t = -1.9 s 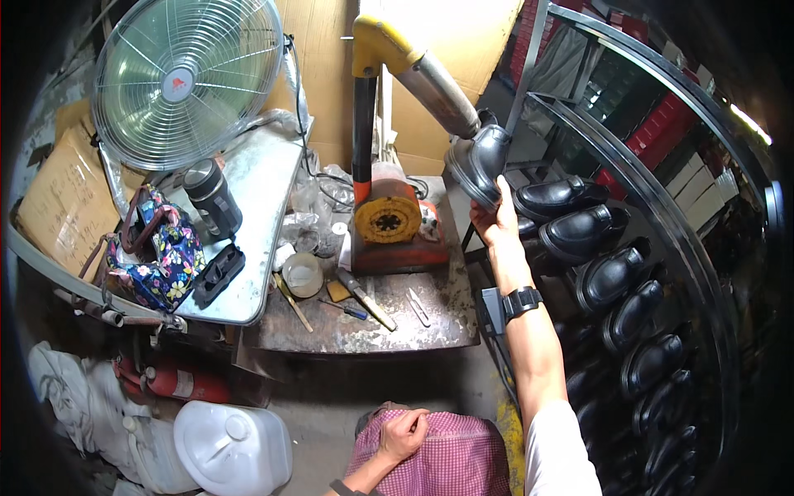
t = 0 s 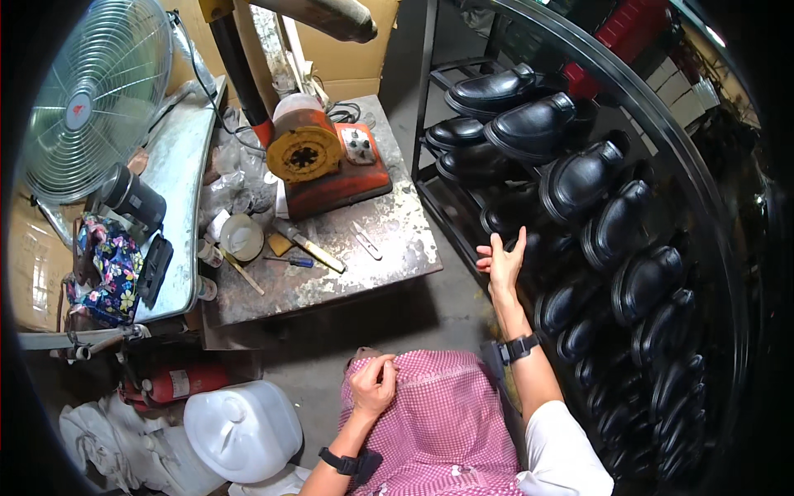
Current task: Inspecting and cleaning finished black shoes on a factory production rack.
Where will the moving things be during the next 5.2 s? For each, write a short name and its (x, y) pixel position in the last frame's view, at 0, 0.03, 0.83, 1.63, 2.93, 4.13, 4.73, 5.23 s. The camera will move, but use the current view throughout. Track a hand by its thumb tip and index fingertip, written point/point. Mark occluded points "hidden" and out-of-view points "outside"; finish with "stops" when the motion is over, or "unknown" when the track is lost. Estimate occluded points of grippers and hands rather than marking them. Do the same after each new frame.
black leather slip-on shoe: (478, 162) (478, 162) (473, 165) (401, 378) (359, 90) (351, 67) (355, 77) (267, 387)
left hand: (391, 361)/(394, 358) (392, 361)/(394, 358) (395, 359)/(397, 355) (389, 377)/(397, 352) (399, 367)/(398, 353) (390, 364)/(390, 354) (383, 366)/(386, 357) (364, 342)/(370, 324)
right hand: (501, 230)/(523, 228) (497, 235)/(519, 226) (500, 166)/(504, 158) (475, 365)/(482, 322) (443, 127)/(427, 125) (403, 106)/(444, 65) (406, 124)/(451, 84) (401, 381)/(430, 322)

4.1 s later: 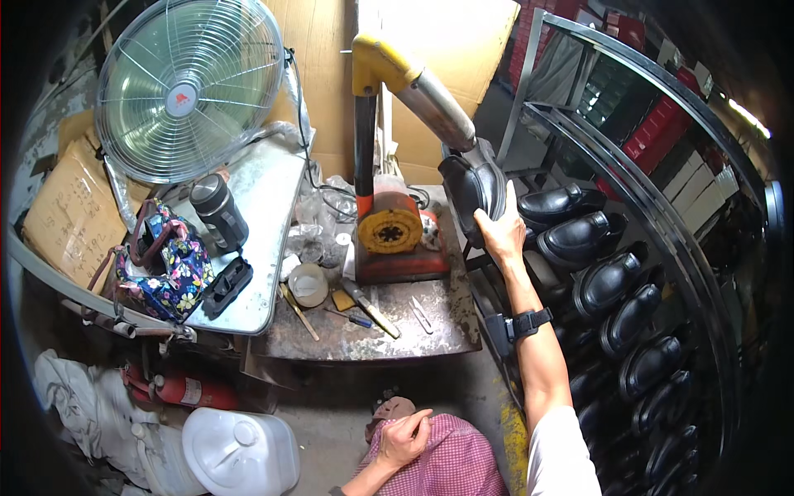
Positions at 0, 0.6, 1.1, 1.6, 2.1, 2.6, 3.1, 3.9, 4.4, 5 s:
black leather slip-on shoe: (475, 188) (478, 197) (416, 362) (328, 414) (329, 414) (306, 424) (284, 445) (282, 453) (288, 448) (294, 439)
flat brush with yellowish handle: (371, 310) (371, 310) (371, 309) (371, 308) (321, 286) (330, 282) (340, 319) (314, 408) (320, 430) (358, 334)
left hand: (427, 420)/(428, 411) (420, 421)/(423, 413) (413, 397)/(413, 385) (320, 445)/(331, 431) (321, 442)/(333, 435) (298, 444)/(327, 437) (277, 450)/(310, 442) (274, 465)/(300, 457) (279, 466)/(304, 460) (283, 458)/(311, 450)
right hand: (479, 211)/(513, 182) (480, 227)/(516, 199) (445, 429)/(478, 384) (387, 332)/(398, 311) (337, 290)/(341, 284) (356, 289)/(354, 285) (385, 318)/(386, 329) (358, 384)/(357, 386) (356, 396)/(356, 399) (397, 337)/(391, 337)

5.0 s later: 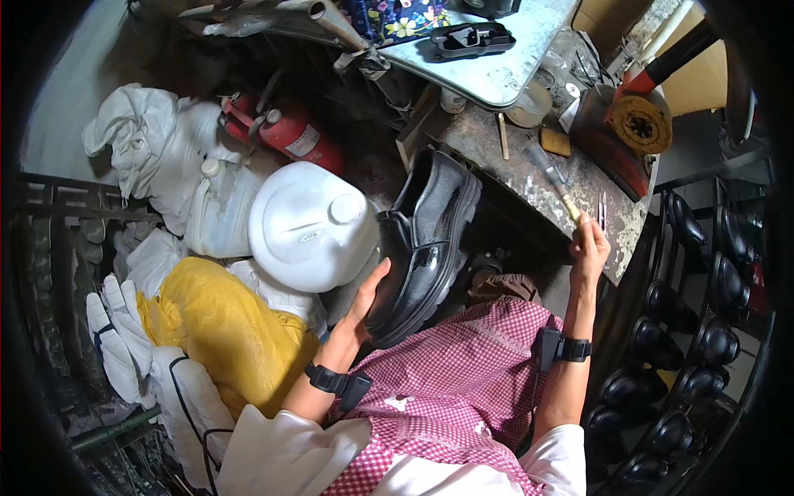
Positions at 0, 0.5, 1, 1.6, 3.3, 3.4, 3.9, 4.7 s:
black leather slip-on shoe: (422, 248) (427, 246) (568, 295) (657, 268) (687, 267) stops
black leather slip-on shoe: (685, 223) (685, 223) (685, 223) (685, 223) (645, 275) (643, 278) (622, 292) (699, 204)
flat brush with yellowish handle: (558, 186) (569, 166) (577, 174) stops
left hand: (385, 261)/(419, 267) (392, 273)/(404, 266) (530, 335)/(530, 290) (546, 333)/(560, 322) (560, 317)/(569, 295) (563, 318)/(570, 282) (590, 330)/(582, 277) (557, 325)/(567, 313)
right hand: (584, 217)/(575, 211) (581, 201)/(584, 186) (541, 344)/(594, 315) (667, 273)/(668, 290) (650, 301)/(652, 295) (645, 305)/(648, 299) (604, 349)/(608, 322) (698, 248)/(691, 227)

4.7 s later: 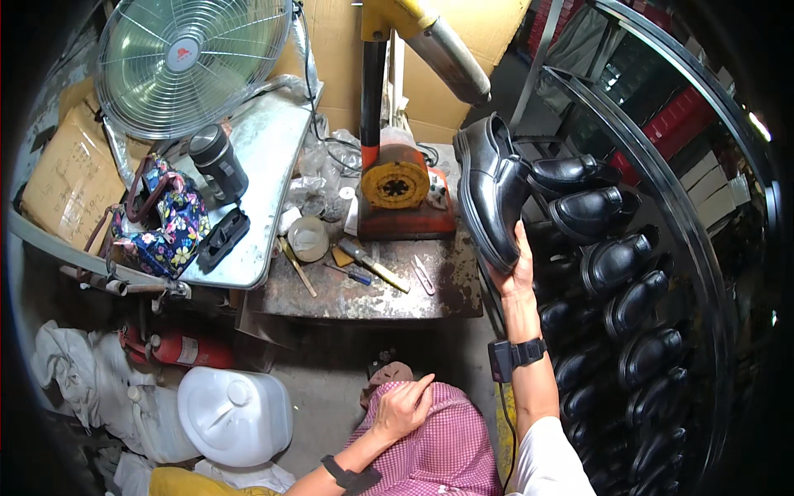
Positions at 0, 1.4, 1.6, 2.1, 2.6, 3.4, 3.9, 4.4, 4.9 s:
black leather slip-on shoe: (491, 192) (488, 142) (477, 159) (483, 153) (482, 136) (455, 381) (481, 405) (528, 263) (527, 206)
left hand: (429, 390)/(430, 376) (423, 378)/(426, 368) (422, 377)/(425, 368) (421, 381)/(425, 371) (419, 378)/(424, 370) (388, 343)/(415, 338) (438, 379)/(445, 358) (424, 388)/(426, 368) (428, 375)/(431, 364)
right hand: (521, 223)/(500, 215) (512, 153)/(493, 153) (506, 177)/(490, 174) (492, 181)/(524, 158) (489, 146)/(521, 128) (518, 406)/(516, 360) (522, 428)/(522, 391) (536, 288)/(545, 285) (542, 206)/(539, 218)

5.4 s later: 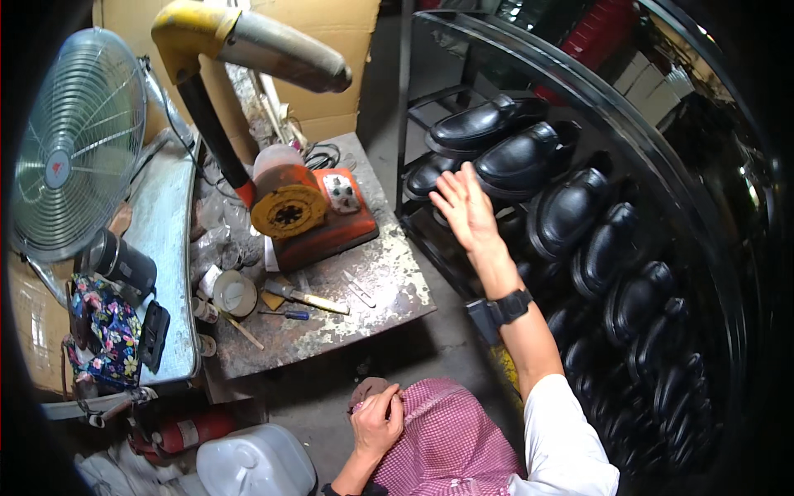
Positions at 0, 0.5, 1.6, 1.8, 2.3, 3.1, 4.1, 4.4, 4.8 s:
black leather slip-on shoe: hidden (710, 444) (696, 459) (697, 456) (679, 488) (556, 448) (422, 223) (374, 144) (353, 117)
left hand: (396, 396)/(396, 387) (390, 399)/(391, 389) (367, 372)/(369, 358) (387, 369)/(392, 356) (386, 379)/(385, 367) (462, 401)/(482, 407) (399, 408)/(401, 395) (400, 404)/(400, 393) (399, 400)/(398, 388)
right hand: (471, 169)/(453, 169) (594, 382)/(598, 368) (684, 465)/(676, 469) (682, 466)/(673, 472) outside (580, 442)/(568, 440) (479, 249)/(462, 251) (416, 158)/(401, 166) (393, 124)/(376, 132)

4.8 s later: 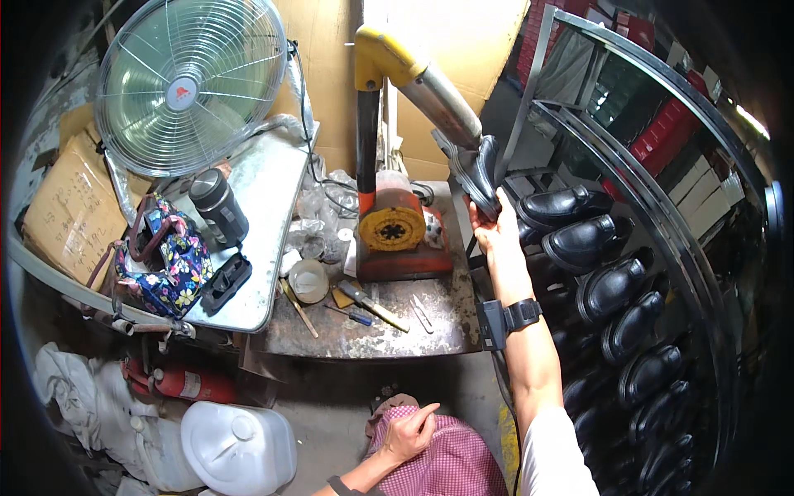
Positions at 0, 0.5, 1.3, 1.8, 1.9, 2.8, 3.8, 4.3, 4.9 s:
black leather slip-on shoe: (471, 171) (482, 224) (504, 457) (526, 473) (545, 478) hidden hidden hidden hidden
black leather slip-on shoe: hidden hidden hidden hidden hidden hidden hidden (556, 486) (534, 351)
left hand: (432, 416)/(435, 405) (437, 419)/(440, 409) (442, 429)/(455, 406) (492, 455)/(499, 433) (503, 453)/(514, 435) (491, 451)/(494, 445) (494, 460)/(497, 454) (506, 463)/(508, 427) (414, 420)/(419, 407)
right hand: (499, 187)/(484, 190) (519, 259)/(498, 259) (543, 484)/(566, 441) outside/(569, 467) outside/(584, 476) unknown

